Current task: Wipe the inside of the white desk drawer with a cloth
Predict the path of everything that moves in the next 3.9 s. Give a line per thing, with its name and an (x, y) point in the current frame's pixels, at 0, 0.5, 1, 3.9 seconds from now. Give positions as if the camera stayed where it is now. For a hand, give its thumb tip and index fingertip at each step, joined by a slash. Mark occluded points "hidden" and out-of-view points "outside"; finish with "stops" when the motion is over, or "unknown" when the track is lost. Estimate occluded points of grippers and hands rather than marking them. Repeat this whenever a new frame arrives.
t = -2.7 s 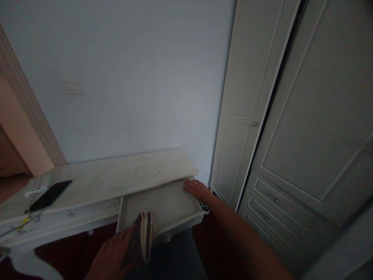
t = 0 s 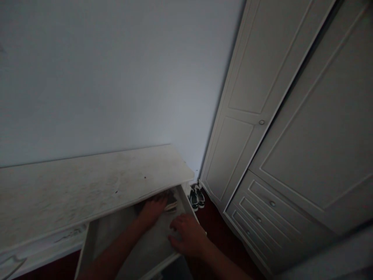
folded brown patterned cloth: (160, 204) (148, 212) (135, 222) (163, 222)

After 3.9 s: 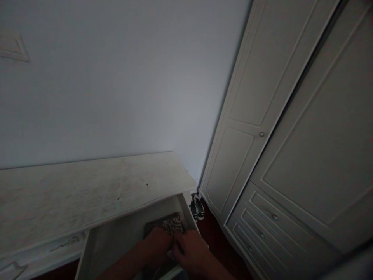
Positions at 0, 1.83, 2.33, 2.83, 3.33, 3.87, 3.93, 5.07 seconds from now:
folded brown patterned cloth: (163, 233) (148, 220) (171, 217) (165, 238) (126, 244) (162, 217) (166, 216) (131, 229)
left hand: (172, 260)/(174, 250) (147, 225)/(152, 206) (177, 225)/(180, 207) (176, 258)/(184, 246) (127, 256)/(141, 232) (165, 220)/(170, 204) (170, 222)/(176, 208) (126, 239)/(140, 225)

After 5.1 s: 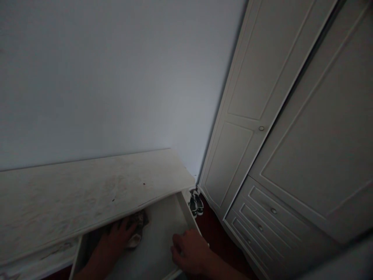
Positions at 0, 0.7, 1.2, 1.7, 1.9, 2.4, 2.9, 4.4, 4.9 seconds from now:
folded brown patterned cloth: (128, 230) hidden hidden (135, 227) (153, 214) (163, 233) (125, 240) hidden (170, 214)
right hand: (172, 252)/(179, 251) (173, 253)/(179, 252) (175, 232)/(180, 244) (173, 240)/(178, 249) (172, 241)/(179, 250) (173, 238)/(177, 249) (173, 240)/(179, 250) (173, 243)/(180, 253) (173, 244)/(180, 252)

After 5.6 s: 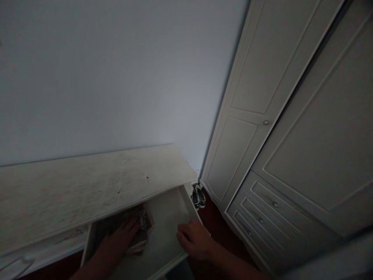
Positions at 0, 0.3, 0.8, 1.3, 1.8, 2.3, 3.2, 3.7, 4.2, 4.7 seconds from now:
folded brown patterned cloth: (129, 232) (151, 211) (168, 209) (126, 236) (166, 205) (167, 222) (167, 221) (167, 221) (126, 230) (167, 208)
left hand: (118, 243)/(139, 224) (141, 213)/(154, 200) (171, 231)/(181, 211) (123, 244)/(136, 231) (162, 207)/(172, 198) (171, 243)/(177, 231) unknown

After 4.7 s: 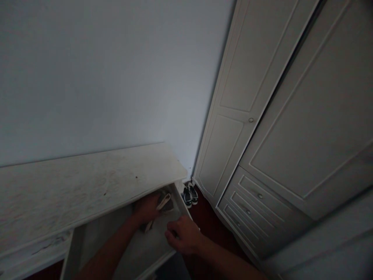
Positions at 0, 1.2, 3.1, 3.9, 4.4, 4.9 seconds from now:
folded brown patterned cloth: (158, 207) (140, 213) hidden (150, 239) (149, 234) (145, 228)
left hand: (163, 209)/(162, 197) (151, 212)/(151, 196) unknown
right hand: (165, 235)/(172, 239) (166, 237)/(173, 241) (166, 237)/(173, 240) (161, 221)/(162, 210) (158, 206)/(157, 200) (140, 249)/(139, 216)

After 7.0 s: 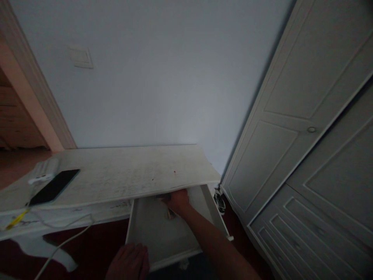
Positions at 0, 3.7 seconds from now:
folded brown patterned cloth: (170, 204) (146, 226)
right hand: (163, 199)/(167, 185) (145, 239)/(140, 217)

